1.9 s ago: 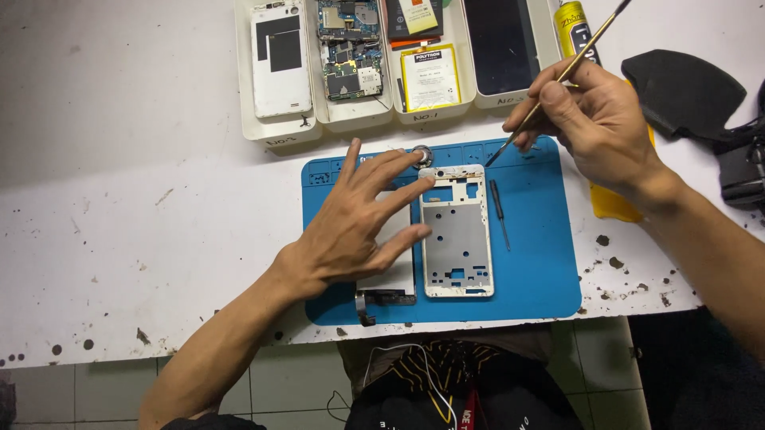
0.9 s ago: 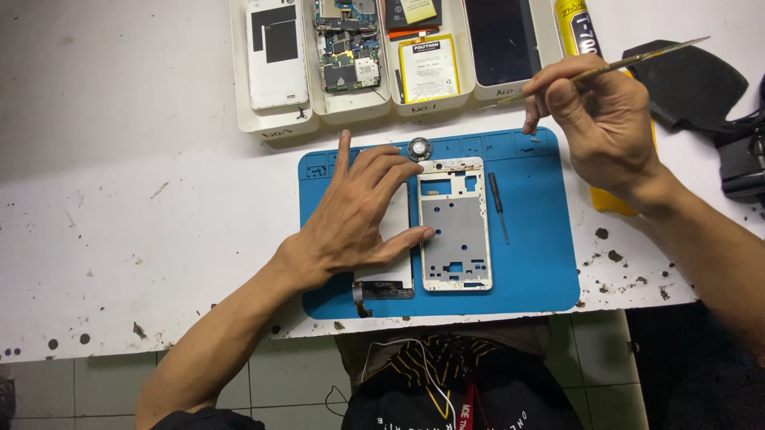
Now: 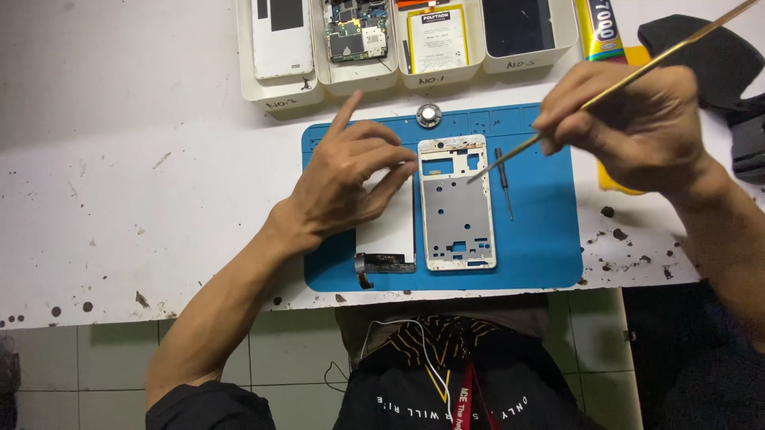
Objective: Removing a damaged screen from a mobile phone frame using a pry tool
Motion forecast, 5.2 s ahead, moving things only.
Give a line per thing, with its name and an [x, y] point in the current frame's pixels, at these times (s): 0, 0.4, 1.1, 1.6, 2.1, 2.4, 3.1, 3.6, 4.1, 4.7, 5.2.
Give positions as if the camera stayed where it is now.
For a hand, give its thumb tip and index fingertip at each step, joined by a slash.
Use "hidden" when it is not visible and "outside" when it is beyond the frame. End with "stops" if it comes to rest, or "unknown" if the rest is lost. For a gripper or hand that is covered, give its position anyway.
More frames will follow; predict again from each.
metal pry tool: [604, 96] [644, 270] [515, 319] [550, 273] [550, 274] [545, 270] [544, 270] [543, 270] [543, 273] [547, 275] [549, 275]
left hand: [415, 172]/[412, 167] [422, 213]/[425, 208] [444, 257]/[473, 253] [438, 223]/[440, 223] [427, 289]/[440, 269] [425, 283]/[442, 268] [426, 287]/[441, 268] stops
right hand: [558, 133]/[544, 125] [601, 269]/[582, 258] [524, 363]/[514, 360] [543, 294]/[501, 258] [583, 286]/[517, 267] [572, 283]/[509, 264] [578, 275]/[510, 263] [573, 280]/[509, 266] [571, 280]/[510, 265] [573, 287]/[511, 268] [584, 287]/[521, 268]

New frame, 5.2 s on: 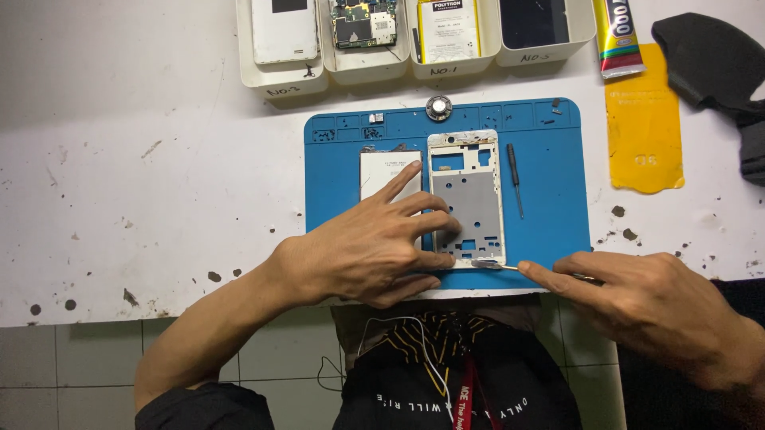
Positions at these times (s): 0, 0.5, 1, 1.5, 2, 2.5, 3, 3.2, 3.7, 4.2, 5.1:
metal pry tool: [557, 274] [556, 273] [544, 271] [581, 250] [593, 202] [593, 202] [597, 204] [596, 203] [592, 203] [591, 202] [603, 212]
cracked phone screen with white backing: [388, 178] [388, 178] [388, 178] [388, 178] [388, 178] [388, 178] [395, 205] [397, 208] [353, 195] [373, 197] [371, 203]
left hand: [435, 289]/[453, 267] [435, 288]/[453, 268] [436, 288]/[458, 265] [423, 211]/[440, 196] [396, 207]/[346, 162] [407, 214]/[343, 168] [420, 228]/[347, 186] [393, 217]/[369, 202] [358, 207]/[342, 170] [402, 213]/[375, 177] [378, 235]/[323, 187]
right hand: [592, 285]/[529, 266] [592, 285]/[527, 266] [574, 281]/[509, 267] [567, 266]/[559, 238] [582, 200]/[580, 184] [589, 204]/[587, 183] [584, 211]/[585, 188] [584, 214]/[586, 185] [580, 214]/[587, 186] [584, 208]/[586, 189] [500, 267]/[511, 227]

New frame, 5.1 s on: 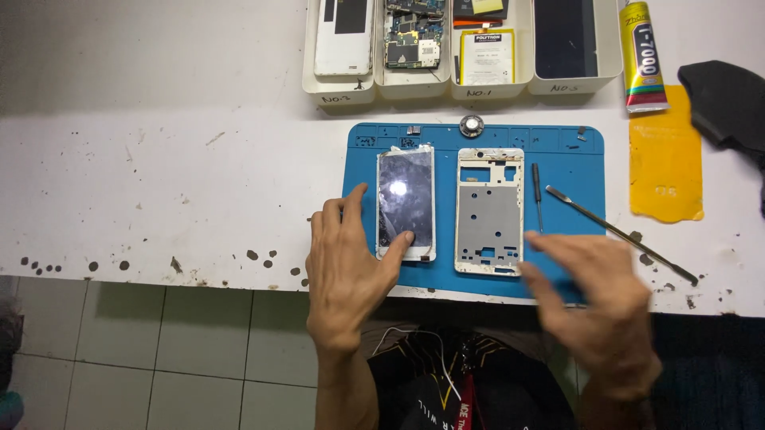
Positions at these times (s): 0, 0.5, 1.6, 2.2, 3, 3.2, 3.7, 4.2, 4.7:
cracked phone screen with white backing: [406, 203] [406, 202] [427, 210] [445, 212] [417, 244] [417, 244] [433, 269] [445, 304] [445, 302]
left hand: [408, 235]/[363, 186] [411, 235]/[374, 179] [399, 226]/[389, 202] [426, 263]/[409, 206] [458, 252]/[372, 167] [458, 254]/[394, 170] [430, 248]/[416, 206] [448, 268]/[441, 227] [450, 274]/[449, 234]
right hand: [519, 276]/[533, 239] [420, 278]/[423, 244] [458, 248]/[476, 187] [472, 245]/[474, 206] [446, 285]/[454, 244] [448, 285]/[454, 243] [479, 269]/[509, 203] [457, 227]/[457, 220] [467, 221]/[470, 220]

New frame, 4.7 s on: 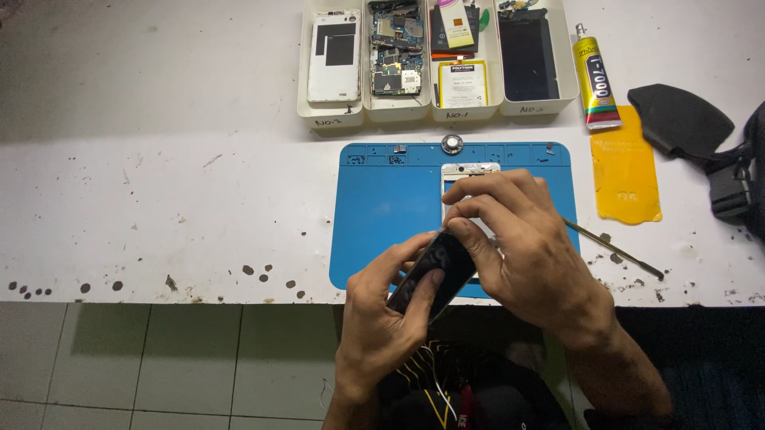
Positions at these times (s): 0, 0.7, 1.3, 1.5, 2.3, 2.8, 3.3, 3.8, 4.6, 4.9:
cracked phone screen with white backing: [433, 275] [449, 287] [442, 284] [443, 291] [446, 301] [397, 270] [405, 267] [415, 263] [418, 254] [421, 249]
left hand: [438, 273]/[435, 236] [443, 280]/[448, 243] [443, 280]/[446, 243] [447, 285]/[451, 250] [433, 283]/[443, 234] [362, 258]/[418, 211] [363, 248]/[420, 227] [374, 241]/[411, 224] [397, 230]/[398, 217] [380, 212]/[401, 204]
right hand: [451, 221]/[453, 221] [476, 216]/[457, 235] [458, 235]/[469, 230] [465, 241]/[474, 238] [498, 246]/[463, 234] [426, 316]/[424, 250] [428, 295]/[432, 226] [435, 281]/[447, 218] [441, 271]/[456, 210] [446, 264]/[456, 206]

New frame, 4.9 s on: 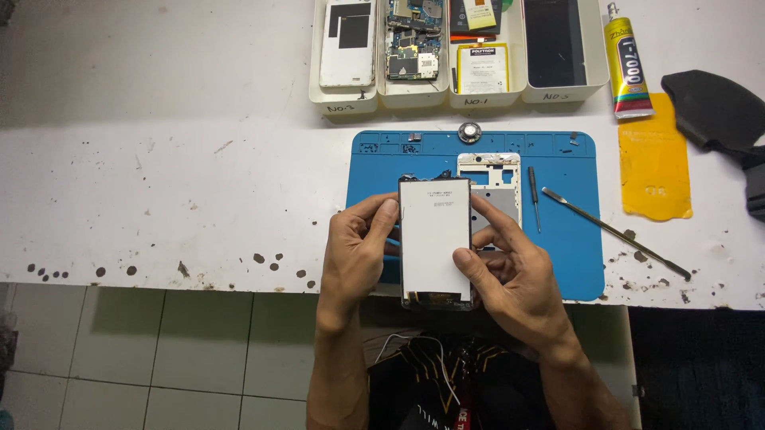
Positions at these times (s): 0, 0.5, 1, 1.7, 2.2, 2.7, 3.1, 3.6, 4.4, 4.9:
cracked phone screen with white backing: [435, 241] [446, 230] [459, 223] [457, 230] [456, 227] [460, 231] [464, 231] [467, 227] [474, 217] [454, 236]
left hand: [394, 203]/[416, 195] [424, 205]/[418, 185] [411, 195]/[418, 193] [413, 205]/[428, 209] [402, 197]/[416, 213] [411, 216]/[423, 235] [420, 245]/[428, 264] [425, 279]/[426, 295] [411, 289]/[415, 280] [370, 243]/[393, 230]
right hand: [461, 258]/[473, 198] [467, 244]/[480, 193] [488, 233]/[490, 193] [486, 239]/[486, 198] [482, 238]/[485, 198] [490, 239]/[490, 200] [494, 237]/[493, 201] [493, 237]/[499, 201] [503, 228]/[512, 190] [496, 234]/[487, 201]

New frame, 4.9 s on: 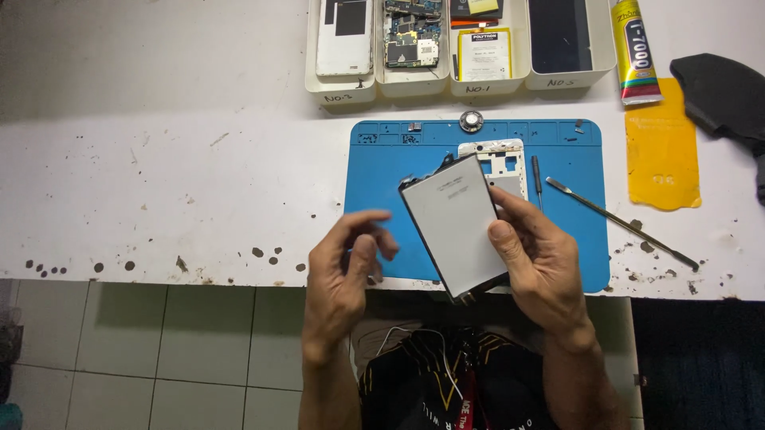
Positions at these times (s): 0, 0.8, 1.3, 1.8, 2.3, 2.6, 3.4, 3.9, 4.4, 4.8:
cracked phone screen with white backing: [455, 227] [422, 212] [416, 209] [418, 213] [417, 220] [415, 221] [382, 214] [399, 227] [402, 227] [406, 228]
left hand: [369, 236]/[392, 221] [397, 230]/[379, 204] [399, 238]/[376, 207] [399, 241]/[377, 206] [395, 244]/[370, 226] [394, 244]/[368, 223] [364, 235]/[339, 220] [378, 246]/[352, 226] [384, 246]/[357, 226] [386, 244]/[362, 221]
right hand: [499, 225]/[489, 191] [560, 249]/[549, 165] [463, 257]/[497, 225] [446, 250]/[494, 216] [451, 257]/[493, 227] [462, 258]/[506, 229] [527, 240]/[564, 210] [598, 191]/[596, 189] [750, 142]/[735, 170] [715, 162]/[712, 147]

